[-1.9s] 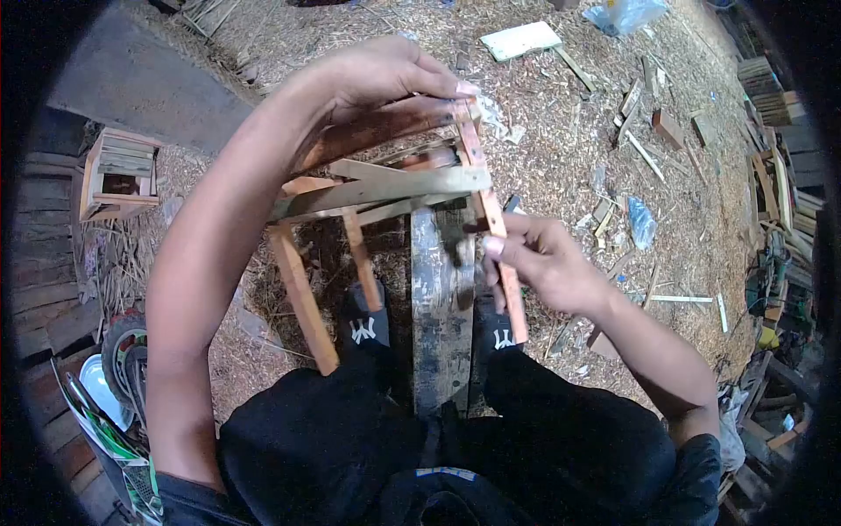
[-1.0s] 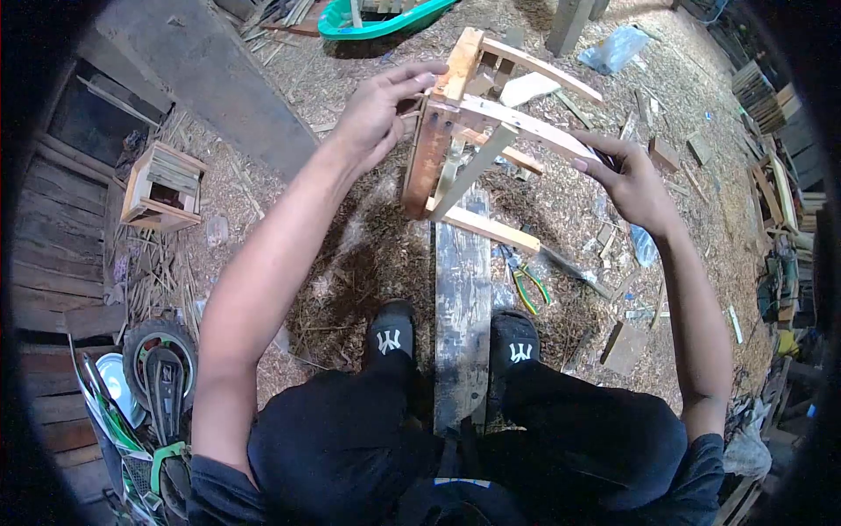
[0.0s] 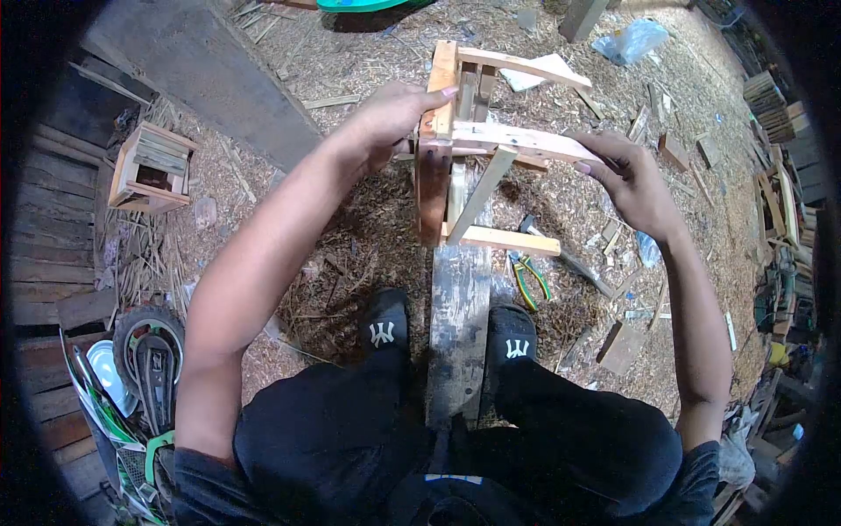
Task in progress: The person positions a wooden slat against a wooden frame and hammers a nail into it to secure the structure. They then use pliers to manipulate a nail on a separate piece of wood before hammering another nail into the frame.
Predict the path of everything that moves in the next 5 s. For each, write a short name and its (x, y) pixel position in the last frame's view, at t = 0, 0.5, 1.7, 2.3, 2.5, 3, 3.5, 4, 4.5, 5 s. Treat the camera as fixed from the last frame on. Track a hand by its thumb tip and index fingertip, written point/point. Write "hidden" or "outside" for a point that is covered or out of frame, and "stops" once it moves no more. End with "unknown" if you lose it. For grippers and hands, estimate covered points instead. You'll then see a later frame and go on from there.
wooden frame with four legs and slats: (480, 147) (491, 102) (497, 174) (482, 166) (475, 161) (474, 167) (477, 166) (478, 168) (478, 167) (496, 137)
left hand: (451, 92)/(449, 112) (441, 146)/(441, 161) (444, 175)/(431, 162) (425, 187)/(420, 178) (420, 192)/(415, 180) (421, 191)/(414, 180) (430, 188)/(417, 181) (428, 187)/(414, 194) (427, 216)/(422, 177) (424, 153)/(417, 115)
right hand: (582, 166)/(572, 137) (594, 151)/(575, 129) (502, 239)/(511, 226) (515, 238)/(521, 210) (516, 228)/(515, 213) (515, 227)/(515, 196) (513, 218)/(526, 201) (516, 225)/(526, 216) (510, 244)/(518, 222) (553, 187)/(552, 178)

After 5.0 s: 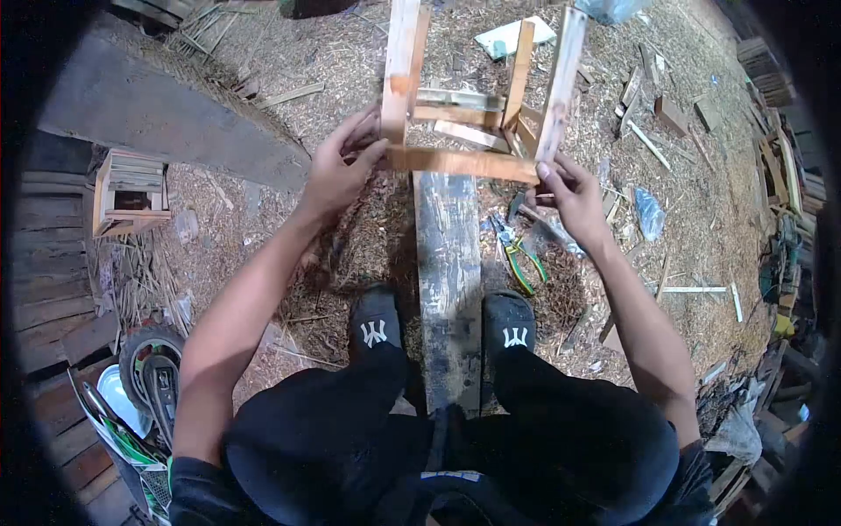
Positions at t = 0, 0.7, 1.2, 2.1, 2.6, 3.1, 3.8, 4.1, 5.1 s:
wooden frame with four legs and slats: (470, 116) (481, 91) (487, 91) (485, 102) (497, 103) (532, 100) (534, 106) (533, 107) (536, 96)
left hand: (388, 145)/(377, 102) (412, 22)/(397, 32) (415, 18)/(436, 37) (409, 36)/(431, 59) (430, 95)/(435, 107) (479, 120)/(484, 102) (485, 142)/(483, 124) (486, 141)/(482, 122) (439, 110)/(435, 104)
right hand: (541, 167)/(540, 155) (560, 83)/(578, 94) (558, 49)/(546, 50) (567, 73)/(553, 80) (556, 132)/(559, 129) (567, 157)/(577, 143) (567, 164)/(572, 165) (588, 170)/(579, 164) (612, 127)/(604, 102)

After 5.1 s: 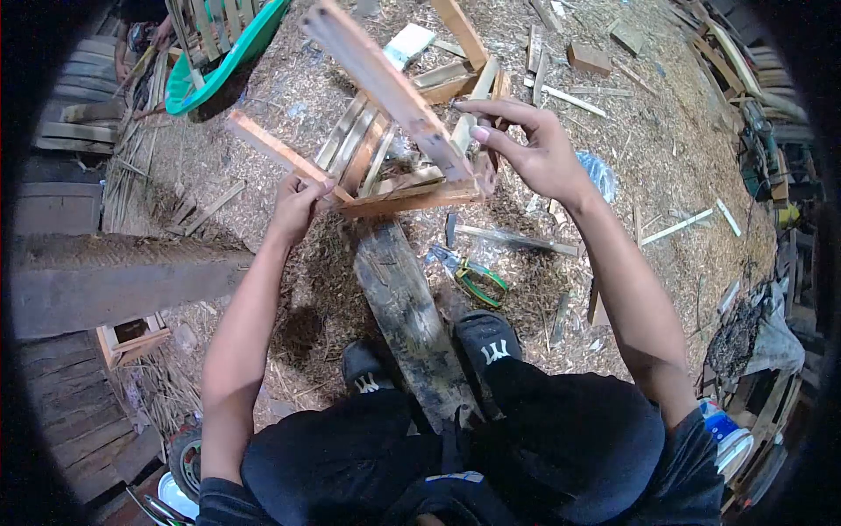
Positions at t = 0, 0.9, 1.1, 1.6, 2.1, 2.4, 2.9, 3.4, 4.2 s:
wooden frame with four legs and slats: (401, 131) (354, 147) (348, 147) (374, 223) (362, 265) (347, 261) (358, 238) (351, 235) (349, 234)
left hand: (329, 182)/(326, 175) (299, 222)/(304, 207) (302, 226)/(311, 209) (323, 245)/(328, 243) (269, 232)/(240, 203) (241, 266)/(257, 227) (318, 335)/(323, 315) (397, 276)/(402, 273) (395, 306)/(404, 290)
right hand: (478, 132)/(462, 108) (423, 249)/(356, 166) (428, 263)/(381, 167) (462, 301)/(397, 228) (443, 271)/(372, 225) (437, 215)/(355, 216) (409, 180)/(403, 112) (388, 202)/(383, 127) (390, 202)/(388, 122)

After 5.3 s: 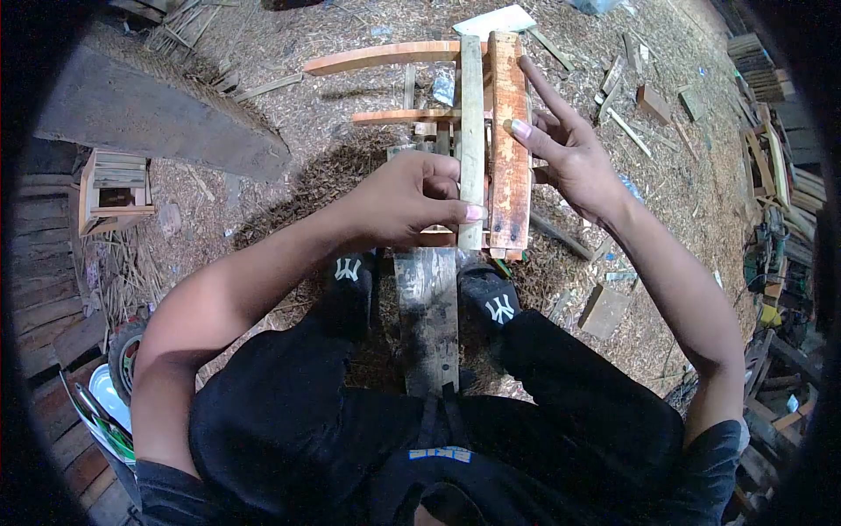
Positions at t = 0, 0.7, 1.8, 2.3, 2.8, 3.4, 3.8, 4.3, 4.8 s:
wooden frame with four legs and slats: (460, 137) (469, 136) (438, 136) (446, 136) (461, 135) (457, 133) (449, 138) (440, 123) (437, 95)
left hand: (471, 219)/(472, 209) (490, 214)/(485, 210) (458, 216)/(448, 224) (467, 213)/(456, 220) (454, 204)/(442, 211) (462, 212)/(448, 209) (471, 211)/(460, 203) (469, 170)/(454, 180) (462, 157)/(445, 170)
right hand: (513, 127)/(525, 65) (522, 127)/(535, 68) (486, 119)/(505, 72) (581, 131)/(564, 129) (651, 212)/(648, 208) (622, 203)/(627, 205) (633, 210)/(634, 204) (639, 183)/(638, 181) (602, 155)/(600, 155)

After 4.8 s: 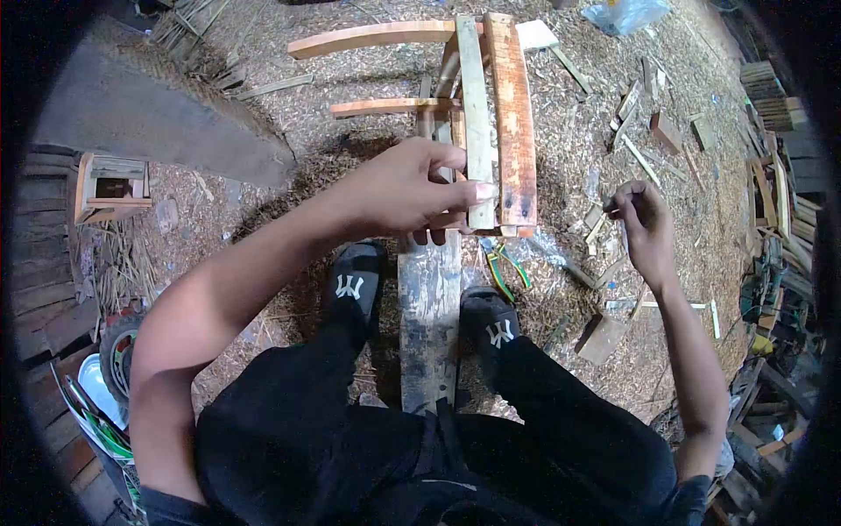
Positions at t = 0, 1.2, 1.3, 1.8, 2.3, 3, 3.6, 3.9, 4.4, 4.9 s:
small metal nail: (610, 210) (484, 204) (482, 205) (471, 207) (466, 206) (472, 216) (480, 215) stops
left hand: (486, 197)/(465, 205) (487, 193)/(473, 205) (487, 193)/(472, 206) (482, 194)/(469, 204) (471, 193)/(460, 193) (452, 221)/(464, 207) (465, 217)/(477, 207) (466, 215)/(475, 207) (468, 218)/(477, 210) (462, 224)/(476, 209)
right hand: (621, 195)/(619, 195) (504, 209)/(499, 200) (503, 210)/(498, 200) (496, 223)/(493, 208) (488, 223)/(491, 211) (498, 224)/(491, 207) (505, 232)/(499, 213) (506, 231)/(502, 215) (506, 229)/(495, 210) (501, 232)/(494, 214)

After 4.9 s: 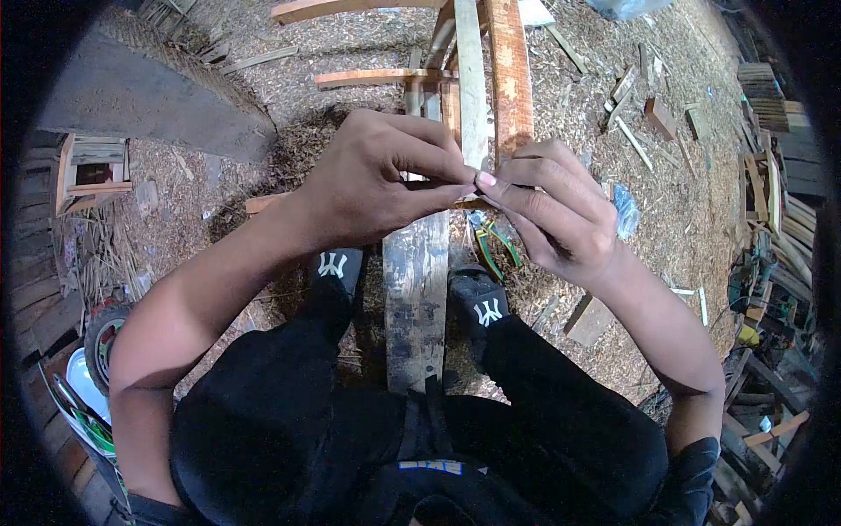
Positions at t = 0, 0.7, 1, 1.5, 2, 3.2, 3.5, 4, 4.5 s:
hammer with wooden handle: hidden (542, 230) (542, 230) (536, 235) (612, 200) (590, 204) (590, 215) (598, 198) (589, 206)
left hand: (457, 193)/(473, 177) (470, 185)/(475, 178) (461, 190)/(476, 179) (472, 185)/(479, 178) (466, 188)/(476, 180) (472, 192)/(472, 180) stops
right hand: (499, 202)/(493, 181) (578, 166)/(579, 135) (558, 236)/(560, 217) (558, 271)/(557, 245) (626, 267)/(621, 250) (657, 267)/(651, 237) stops

